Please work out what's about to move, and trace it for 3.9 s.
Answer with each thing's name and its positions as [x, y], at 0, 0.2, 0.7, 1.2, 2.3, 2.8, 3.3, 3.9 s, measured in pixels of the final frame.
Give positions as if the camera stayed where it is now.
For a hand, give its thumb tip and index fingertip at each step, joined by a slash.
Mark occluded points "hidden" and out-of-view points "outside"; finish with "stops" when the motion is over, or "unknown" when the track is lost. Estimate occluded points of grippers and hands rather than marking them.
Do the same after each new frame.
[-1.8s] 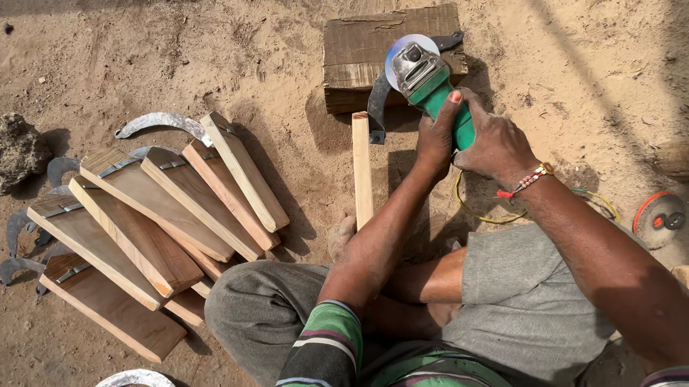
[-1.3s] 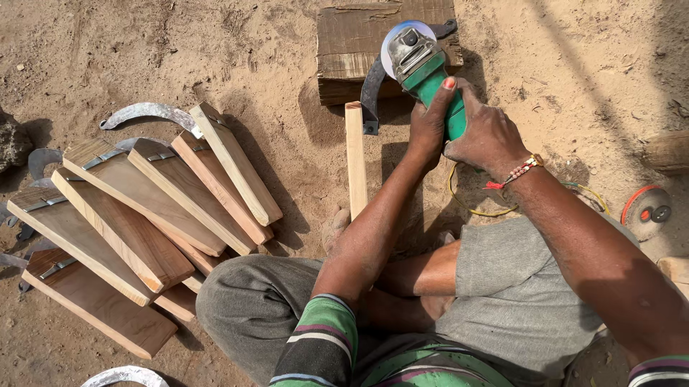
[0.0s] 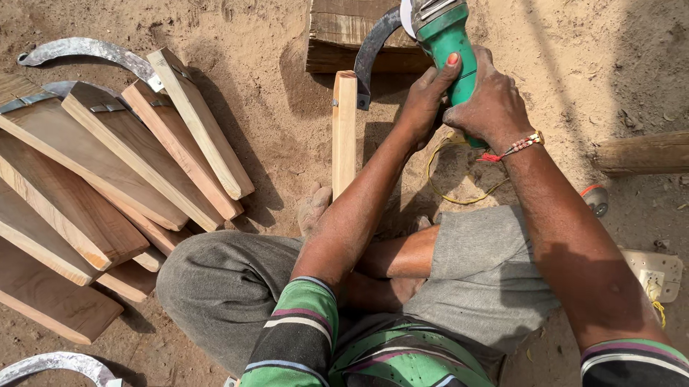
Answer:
green angle grinder: [446, 39] [439, 50] [435, 50] [440, 50] [462, 27] [452, 19] [425, 28] [437, 36]
left hand: [451, 61]/[465, 69] [452, 63]/[464, 71] [445, 68]/[456, 81] [447, 63]/[453, 85] [453, 62]/[476, 62] [444, 51]/[468, 54] [419, 53]/[451, 57] [431, 59]/[457, 60]
right hand: [450, 114]/[471, 51] [448, 118]/[467, 53] [449, 121]/[467, 55] [448, 120]/[467, 61] [455, 102]/[486, 47] [454, 88]/[479, 31] [446, 97]/[460, 37] [449, 105]/[473, 44]

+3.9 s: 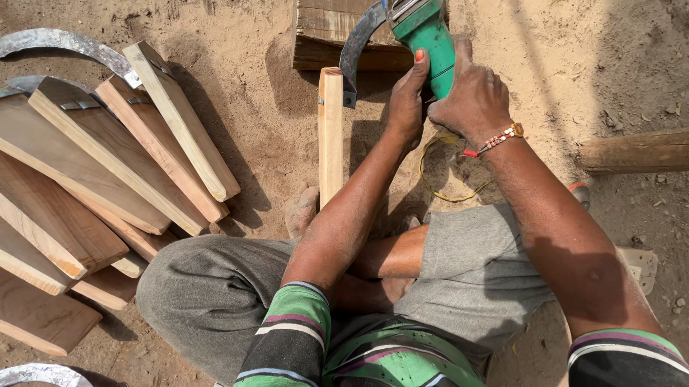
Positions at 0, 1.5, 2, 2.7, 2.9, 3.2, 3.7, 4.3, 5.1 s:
green angle grinder: [425, 34] [415, 45] [443, 30] [445, 30] [404, 57] [403, 63] [397, 76] [405, 79] [408, 55]
left hand: [419, 57]/[445, 58] [433, 67]/[444, 67] [438, 60]/[453, 68] [438, 55]/[450, 72] [442, 69]/[439, 69] [443, 76]/[437, 68] [438, 83]/[429, 74] [446, 94]/[437, 84] [443, 79]/[441, 77]
right hand: [437, 104]/[460, 43] [434, 109]/[450, 59] [430, 96]/[461, 54] [436, 106]/[461, 53] [436, 118]/[439, 71] [431, 116]/[430, 60] [430, 125]/[423, 68] [436, 127]/[430, 75] [426, 120]/[439, 85]

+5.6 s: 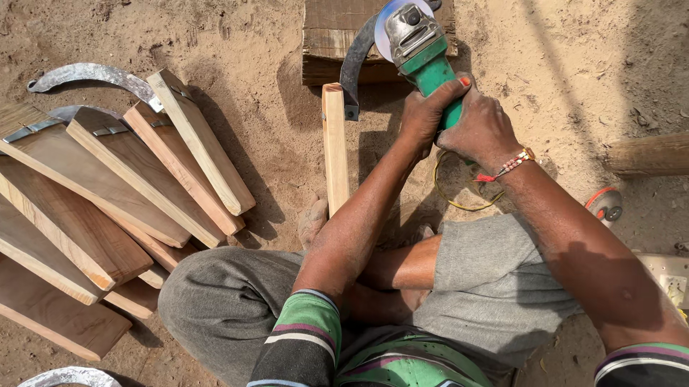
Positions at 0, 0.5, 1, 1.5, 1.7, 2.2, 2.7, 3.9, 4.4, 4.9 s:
green angle grinder: [426, 65] [395, 50] [423, 39] [415, 40] [429, 15] [445, 68] [463, 94] [564, 51] [618, 54] [518, 47]
curved blade cutter with wooden base: [336, 148] [336, 148] [336, 148] [336, 148] [336, 148] [336, 148] [336, 148] [327, 143] [373, 164] [378, 135]
left hand: [460, 82]/[461, 88] [429, 72]/[432, 78] [455, 58]/[454, 65] [449, 58]/[449, 68] [461, 36]/[459, 46] [486, 102]/[479, 84] [517, 139]/[492, 97] [347, 195]/[321, 185] [335, 182]/[380, 166] [380, 182]/[374, 167]
right hand: [443, 134]/[463, 103] [416, 128]/[436, 92] [434, 121]/[457, 77] [432, 120]/[453, 90] [437, 103]/[463, 67] [584, 214]/[649, 157] [484, 214]/[537, 144] [516, 106]/[521, 87] [554, 108]/[561, 87] [502, 104]/[504, 81]

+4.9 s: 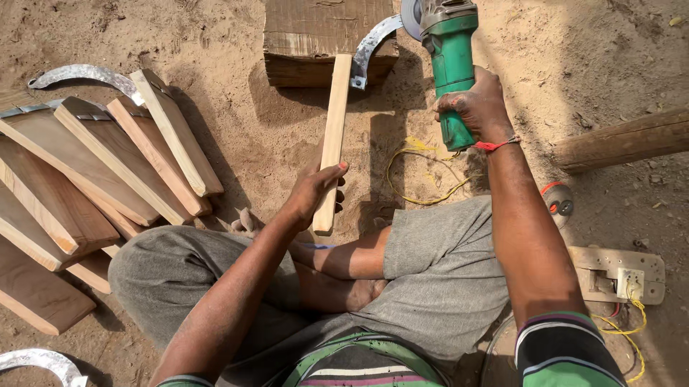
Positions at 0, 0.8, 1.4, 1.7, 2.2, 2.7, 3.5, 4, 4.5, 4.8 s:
green angle grinder: [451, 52] [421, 91] [415, 88] [415, 81] [412, 89] [409, 79] [402, 77] [393, 92] [402, 84] [398, 80]
curved blade cutter with wooden base: [335, 129] [333, 130] [328, 132] [331, 131] [331, 134] [326, 146] [333, 161] [348, 173] [354, 178] [355, 184]
left hand: [340, 174]/[338, 164] [331, 163]/[329, 153] [327, 163]/[326, 164] [330, 163]/[331, 172] [332, 167]/[329, 170] [324, 177]/[326, 187] [330, 186]/[344, 211] [353, 202]/[364, 220] [365, 210]/[381, 234] [371, 220]/[383, 239]
right hand: [443, 100]/[445, 82] [424, 132]/[433, 87] [417, 134]/[431, 93] [416, 126]/[431, 86] [413, 133]/[424, 93] [409, 134]/[424, 101] [403, 131]/[419, 102] [398, 134]/[414, 103] [397, 135]/[413, 107] [393, 134]/[416, 96]

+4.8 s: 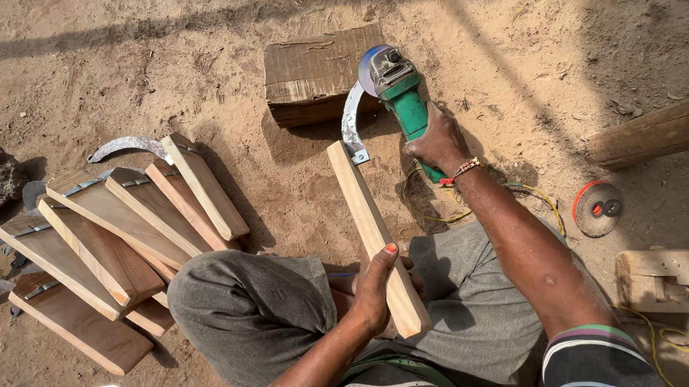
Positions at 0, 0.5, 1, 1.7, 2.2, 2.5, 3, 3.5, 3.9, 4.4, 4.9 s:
green angle grinder: [404, 99] [403, 100] [420, 86] [403, 102] [401, 113] [401, 110] [400, 109] [401, 117] [402, 104] [418, 87] [463, 79]
curved blade cutter with wooden base: [367, 213] [370, 221] [371, 218] [351, 214] [329, 206] [326, 208] [334, 211] [355, 216] [359, 219] [361, 218] [332, 203]
left hand: [388, 247]/[405, 262] [391, 253]/[412, 268] [396, 253]/[415, 267] [376, 254]/[356, 225] [342, 248]/[346, 245] [335, 244]/[344, 243] [341, 244]/[365, 260] [366, 243]/[391, 256] [369, 246]/[398, 259] [368, 249]/[396, 258] [331, 225]/[358, 227]
right hand: [406, 153]/[425, 111] [411, 145]/[427, 114] [418, 133]/[435, 105] [416, 145]/[425, 113] [421, 161]/[421, 127] [415, 162]/[420, 128] [411, 156]/[420, 126] [411, 155]/[422, 122] [414, 144]/[426, 114] [418, 137]/[433, 108] [448, 110]/[456, 93]

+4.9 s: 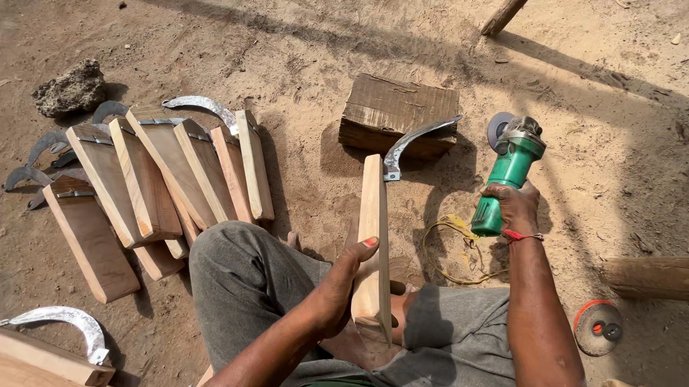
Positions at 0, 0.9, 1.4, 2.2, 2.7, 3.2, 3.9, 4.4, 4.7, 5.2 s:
green angle grinder: [512, 167] [477, 149] [455, 149] [468, 143] [461, 138] [454, 143] [455, 162] [457, 168] [466, 161] [468, 153]
curved blade cutter with wooden base: [372, 223] [362, 160] [364, 157] [372, 149] [367, 151] [359, 154] [356, 155] [355, 155] [352, 152] [351, 149]
left hand: [369, 240]/[383, 255] [321, 148]/[337, 155] [333, 146]/[337, 155] [344, 136]/[346, 143] [341, 137]/[344, 144] [333, 140]/[336, 145] [331, 141]/[335, 149] [329, 139]/[334, 149] [333, 138]/[336, 145] [337, 138]/[336, 138]
right hand: [490, 187]/[501, 176] [461, 189]/[482, 165] [447, 190]/[476, 159] [455, 181]/[477, 156] [450, 180]/[473, 153] [447, 191]/[471, 163] [452, 204]/[478, 173] [456, 211]/[482, 176] [453, 204]/[481, 178] [448, 198]/[474, 174]

